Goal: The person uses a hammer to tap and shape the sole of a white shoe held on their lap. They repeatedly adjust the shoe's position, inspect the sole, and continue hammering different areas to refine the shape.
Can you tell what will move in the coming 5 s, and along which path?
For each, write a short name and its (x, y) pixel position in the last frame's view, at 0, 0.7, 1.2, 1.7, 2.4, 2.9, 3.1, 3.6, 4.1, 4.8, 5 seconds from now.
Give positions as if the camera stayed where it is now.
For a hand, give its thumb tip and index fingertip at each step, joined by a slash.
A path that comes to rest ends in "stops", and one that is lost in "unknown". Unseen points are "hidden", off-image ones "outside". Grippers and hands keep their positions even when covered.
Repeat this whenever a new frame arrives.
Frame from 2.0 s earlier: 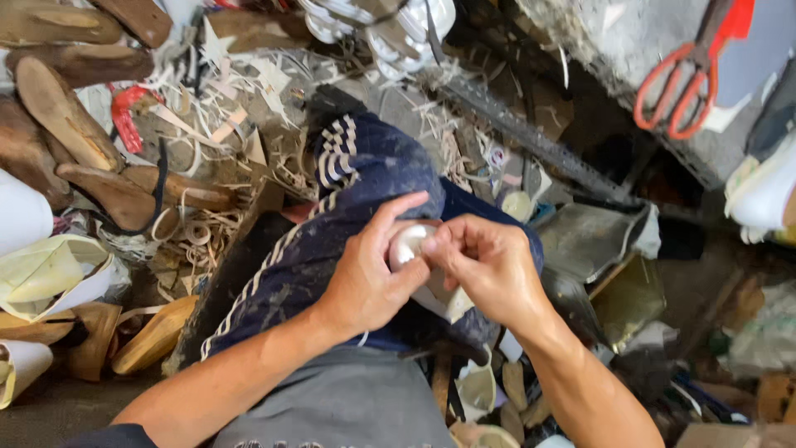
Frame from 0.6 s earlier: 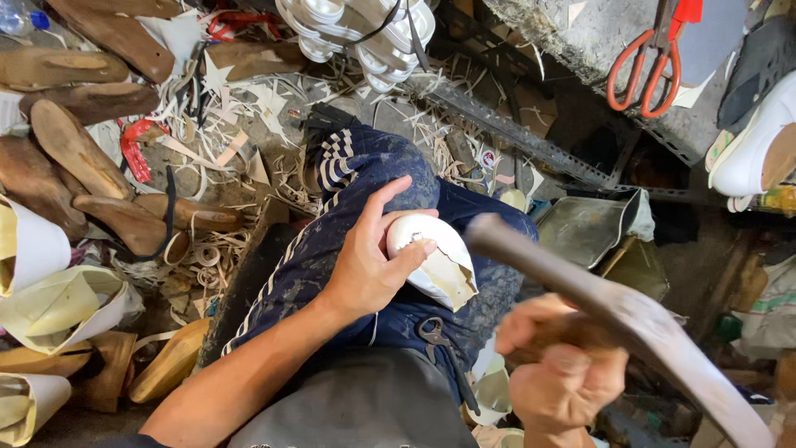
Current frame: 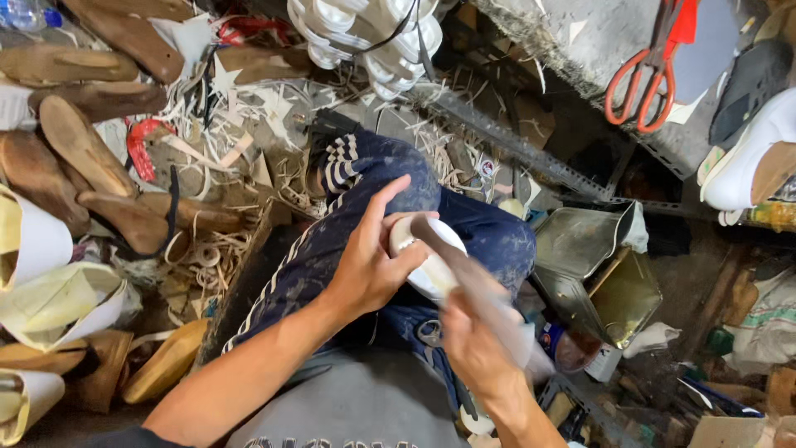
white shoe on a wooden last: (425, 259) (436, 263) (434, 254) (473, 333) (472, 334) (460, 324) (457, 322) (447, 313) (442, 302) (427, 311) (406, 293)
cobbler's hammer with wooden handle: (473, 289) (580, 300) (504, 295) (604, 367) outside (579, 424) (578, 419) (534, 393) (542, 416) (529, 354) (520, 372)
left hand: (429, 251)/(409, 182) (429, 244)/(420, 194) (431, 256)/(421, 203) (477, 381)/(516, 306) (469, 372)/(502, 295) (465, 361)/(499, 287) (459, 357)/(492, 282) (446, 345)/(473, 270) (424, 328)/(439, 282) (388, 300)/(408, 234) (358, 250)/(392, 224)
right hand: (464, 305)/(465, 286) (534, 322)/(538, 282) (490, 307)/(470, 288) (571, 362)/(559, 343) (537, 433)/(523, 401) (540, 409)/(531, 378) (542, 410)/(539, 376) (502, 395)/(516, 366) (495, 386)/(489, 362) (478, 342)/(471, 320) (481, 362)/(475, 343)

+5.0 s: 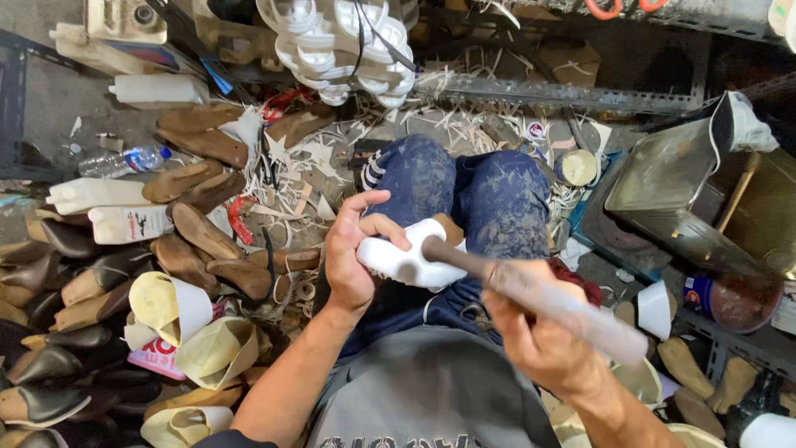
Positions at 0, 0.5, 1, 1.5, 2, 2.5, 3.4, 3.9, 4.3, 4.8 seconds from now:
white shoe on a wooden last: (413, 253) (407, 248) (462, 293) (460, 234) (465, 232) (470, 232) (451, 224) (445, 230) (441, 228) (455, 231)
cobbler's hammer with wooden handle: (522, 289) (456, 301) (647, 279) (661, 284) (679, 279) (659, 282) outside (679, 70) stops
left hand: (348, 223)/(386, 198) (337, 211)/(379, 198) (407, 359)/(450, 307) (467, 271)/(458, 234) (469, 264)/(458, 231) (476, 275)/(456, 253) (416, 188)/(471, 183) (414, 202)/(454, 196) (405, 196)/(469, 201) (417, 204)/(470, 198)
right hand: (495, 294)/(492, 280) (449, 294)/(449, 296) (606, 264)/(598, 283) (599, 285)/(596, 316) (589, 285)/(590, 290) (564, 285)/(572, 287) (617, 32)/outside (520, 285)/(520, 254) (490, 312)/(490, 268) (482, 332)/(504, 262)

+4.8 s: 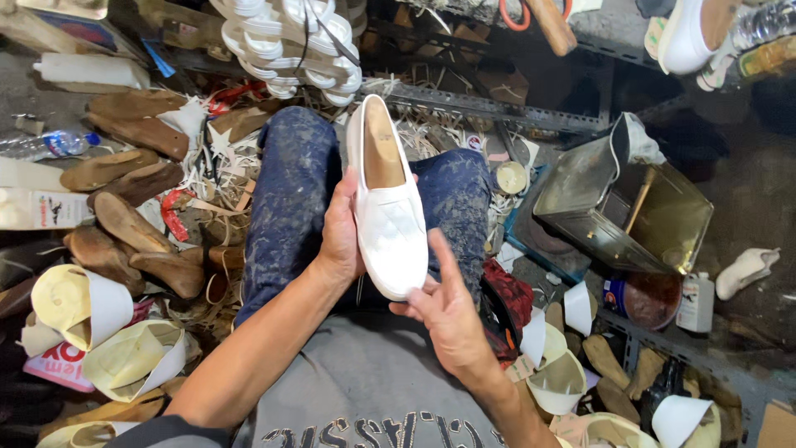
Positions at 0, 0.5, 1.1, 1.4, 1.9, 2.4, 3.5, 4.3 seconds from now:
white shoe on a wooden last: (389, 202) (391, 242) (398, 243) (398, 243) (394, 239) (396, 192) (433, 214) (417, 184)
left hand: (353, 172)/(404, 173) (398, 241)/(387, 221) (411, 239)/(392, 227) (411, 236)/(392, 233) (403, 236)/(395, 234) (414, 230)/(390, 198) (445, 175)/(460, 154) (446, 197)/(440, 163)
right hand: (411, 293)/(436, 236) (410, 301)/(422, 259) (425, 302)/(425, 280) (420, 304)/(420, 281) (414, 294)/(420, 280) (429, 286)/(447, 245) (469, 177)/(455, 164) (420, 172)/(426, 161)

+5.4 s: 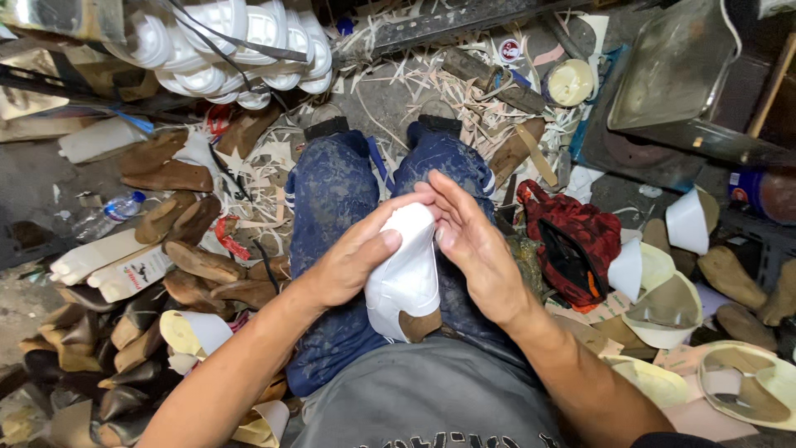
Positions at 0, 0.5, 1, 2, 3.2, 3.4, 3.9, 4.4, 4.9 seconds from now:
white shoe on a wooden last: (404, 274) (375, 283) (316, 328) (337, 325) (333, 339) (328, 338) (398, 280) (393, 298) (404, 295)
cobbler's hammer with wooden handle: hidden hidden hidden hidden hidden hidden outside outside (518, 207)
left hand: (402, 241)/(434, 195) (359, 255)/(374, 205) (253, 395)/(282, 341) (294, 385)/(296, 361) (296, 426)/(298, 347) (232, 385)/(306, 331) (417, 252)/(385, 181) (416, 236)/(415, 204) (432, 248)/(417, 212)
right hand: (443, 238)/(435, 180) (401, 262)/(403, 199) (317, 378)/(304, 316) (327, 378)/(313, 337) (349, 369)/(323, 329) (396, 328)/(362, 273) outside outside (467, 242)/(469, 218)

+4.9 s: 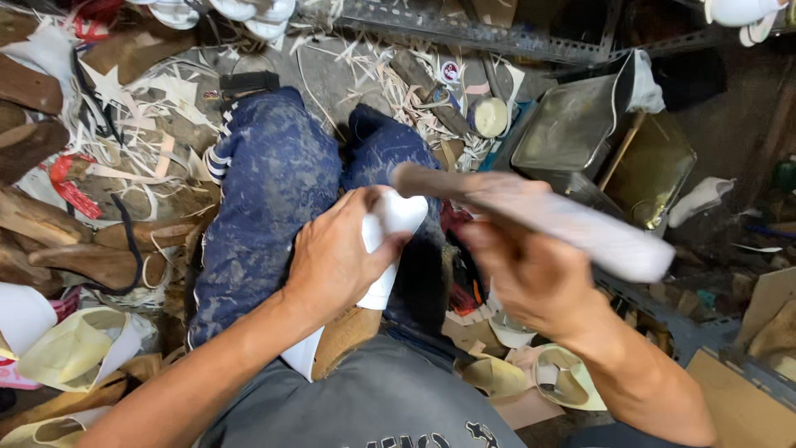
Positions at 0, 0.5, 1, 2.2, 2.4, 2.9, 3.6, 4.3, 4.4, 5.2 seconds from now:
white shoe on a wooden last: (363, 284) (355, 291) (375, 249) (364, 254) (361, 259) (359, 251) (353, 247) (330, 215) (332, 207) (322, 211)
cobbler's hammer with wooden handle: (522, 212) (513, 221) (572, 232) (533, 261) (512, 266) (499, 276) (623, 209) outside stops
left hand: (406, 238)/(392, 200) (402, 237)/(391, 192) (339, 297)/(367, 234) (366, 289)/(384, 257) (365, 292)/(383, 259) (371, 289)/(381, 251) (369, 353)/(360, 345) (286, 179)/(358, 172) (285, 170)/(355, 164) (278, 174)/(342, 169)
right hand: (467, 236)/(468, 214) (472, 225)/(448, 189) (544, 239)/(543, 221) (495, 263)/(477, 244) (478, 264)/(460, 237) (482, 267)/(467, 244) (570, 196)/(583, 182) (536, 291)/(520, 261) outside (357, 339)/(365, 311)

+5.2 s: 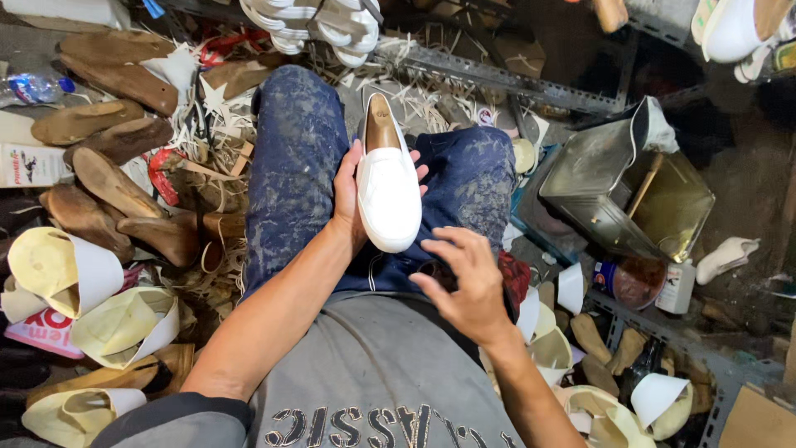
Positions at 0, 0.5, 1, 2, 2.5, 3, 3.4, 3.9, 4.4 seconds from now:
white shoe on a wooden last: (387, 177) (387, 175) (391, 175) (403, 157) (393, 148) (397, 154) stops
cobbler's hammer with wooden handle: (609, 12) (609, 12) (609, 12) outside (612, 114) (559, 192) (566, 195) (538, 224) (530, 222)
left hand: (357, 142)/(404, 148) (363, 146)/(404, 154) (364, 140)/(409, 151) (403, 227)/(403, 219) (428, 177)/(411, 146) (431, 181)/(416, 150) stops
right hand: (415, 269)/(427, 238) (396, 242)/(403, 230) (461, 224)/(495, 181) outside (577, 138)/(584, 118) (541, 195)/(531, 180) (538, 201)/(538, 179) (519, 225)/(518, 215) (498, 220)/(494, 208)

